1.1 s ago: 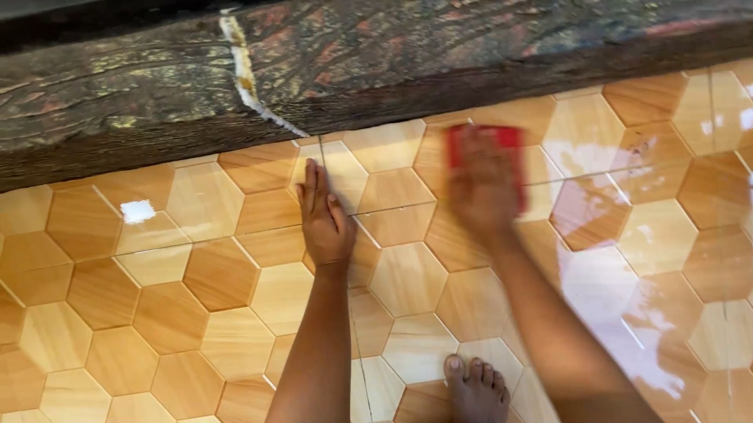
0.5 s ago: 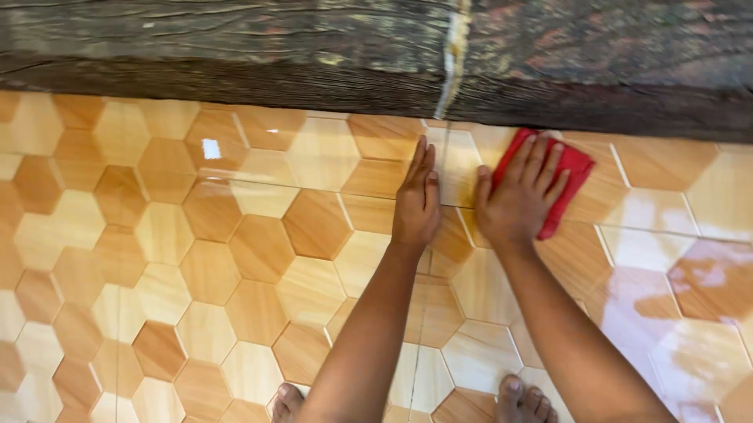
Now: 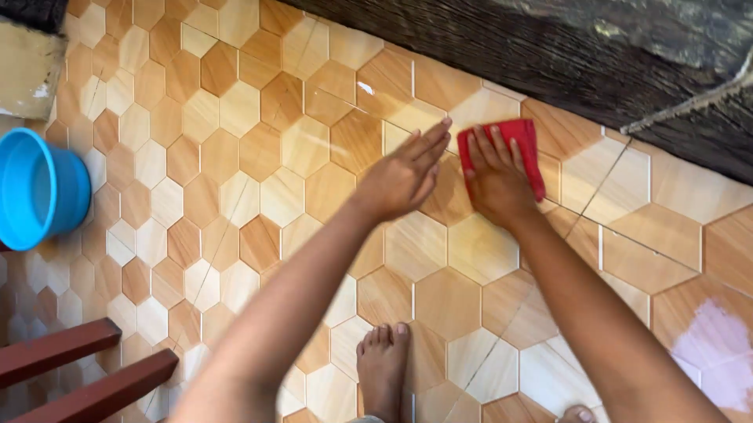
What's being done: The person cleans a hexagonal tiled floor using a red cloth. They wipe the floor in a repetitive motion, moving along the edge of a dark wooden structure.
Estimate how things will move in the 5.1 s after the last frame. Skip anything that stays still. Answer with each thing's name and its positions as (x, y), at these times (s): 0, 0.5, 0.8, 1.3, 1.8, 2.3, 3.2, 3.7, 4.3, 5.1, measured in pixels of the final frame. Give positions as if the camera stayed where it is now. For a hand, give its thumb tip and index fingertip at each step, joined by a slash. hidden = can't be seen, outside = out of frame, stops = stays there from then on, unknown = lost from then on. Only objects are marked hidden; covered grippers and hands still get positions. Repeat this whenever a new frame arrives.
red cloth: (501, 160) (669, 243) (560, 185) (478, 152) (462, 145) (374, 109) (406, 102) (476, 146) (492, 169) (428, 131)
left hand: (442, 173)/(456, 139) (526, 214)/(541, 182) (522, 195)/(541, 159) (487, 165)/(488, 133) (477, 168)/(488, 129) (402, 122)/(393, 88) (436, 112)/(428, 82) (485, 173)/(505, 142) (497, 196)/(512, 162) (452, 152)/(452, 115)
right hand: (470, 172)/(475, 140) (646, 255)/(649, 214) (527, 199)/(545, 162) (547, 223)/(579, 199) (545, 244)/(581, 225) stops

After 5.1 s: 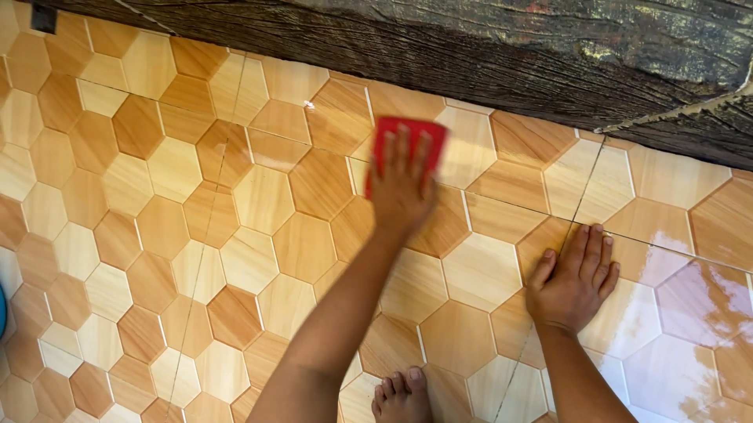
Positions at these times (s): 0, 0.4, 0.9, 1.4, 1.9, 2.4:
red cloth: (405, 156) (500, 235) (361, 127) (491, 205) (293, 149) (353, 162)
left hand: (434, 175)/(428, 136) (519, 271)/(539, 238) (388, 136)/(378, 101) (514, 241)/(529, 203) (321, 146)/(297, 115) (378, 174)/(366, 140)
right hand: (550, 252)/(585, 227) (547, 254)/(581, 227) (548, 247)/(582, 222) (548, 250)/(583, 225) (537, 251)/(568, 218) (434, 190)/(447, 156)

